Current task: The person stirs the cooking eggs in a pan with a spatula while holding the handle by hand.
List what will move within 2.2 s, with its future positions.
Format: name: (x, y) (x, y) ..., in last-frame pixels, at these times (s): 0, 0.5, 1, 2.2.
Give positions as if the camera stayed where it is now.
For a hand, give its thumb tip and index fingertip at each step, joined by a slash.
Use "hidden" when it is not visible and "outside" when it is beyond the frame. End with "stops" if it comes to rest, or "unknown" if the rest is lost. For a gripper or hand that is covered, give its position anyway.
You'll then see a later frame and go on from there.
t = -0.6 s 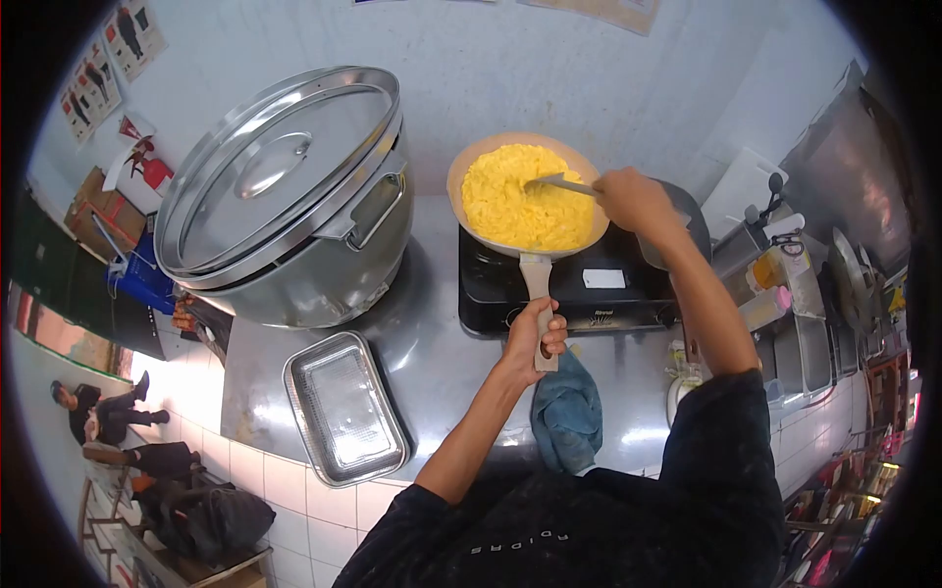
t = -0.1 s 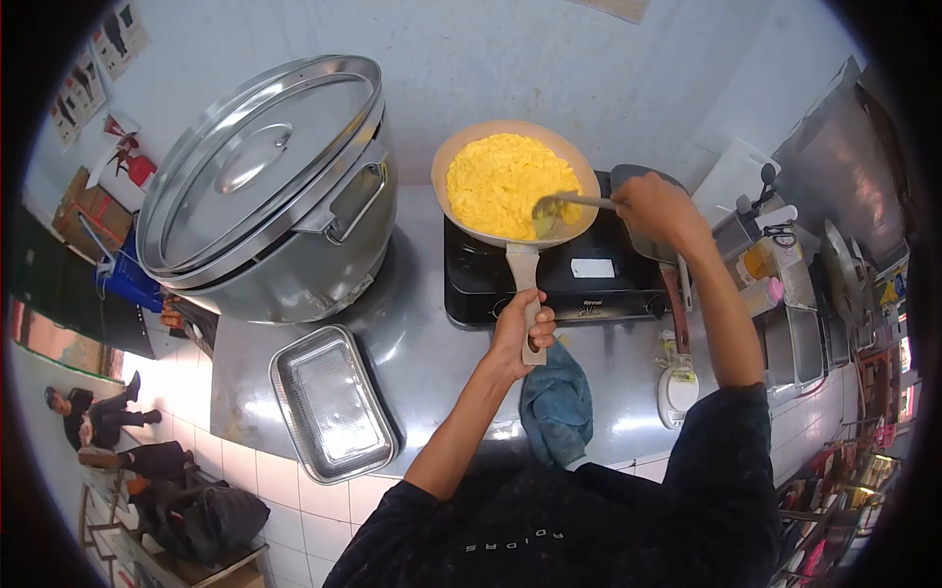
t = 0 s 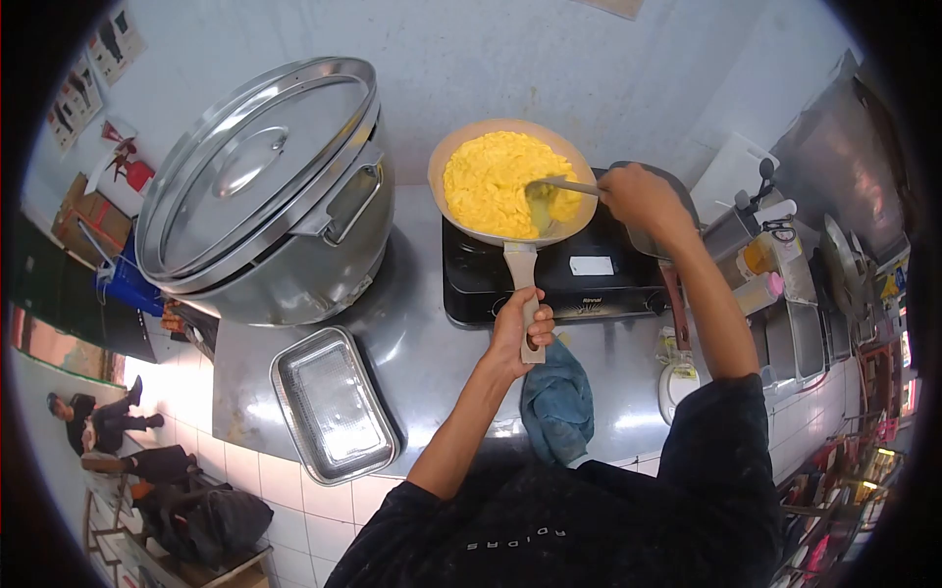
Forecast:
gray spatula: (564, 184) (577, 184) (573, 163) (538, 141)
right hand: (610, 196)/(608, 193) (638, 190)/(631, 180) (617, 170)/(611, 164) (578, 137)/(575, 140)

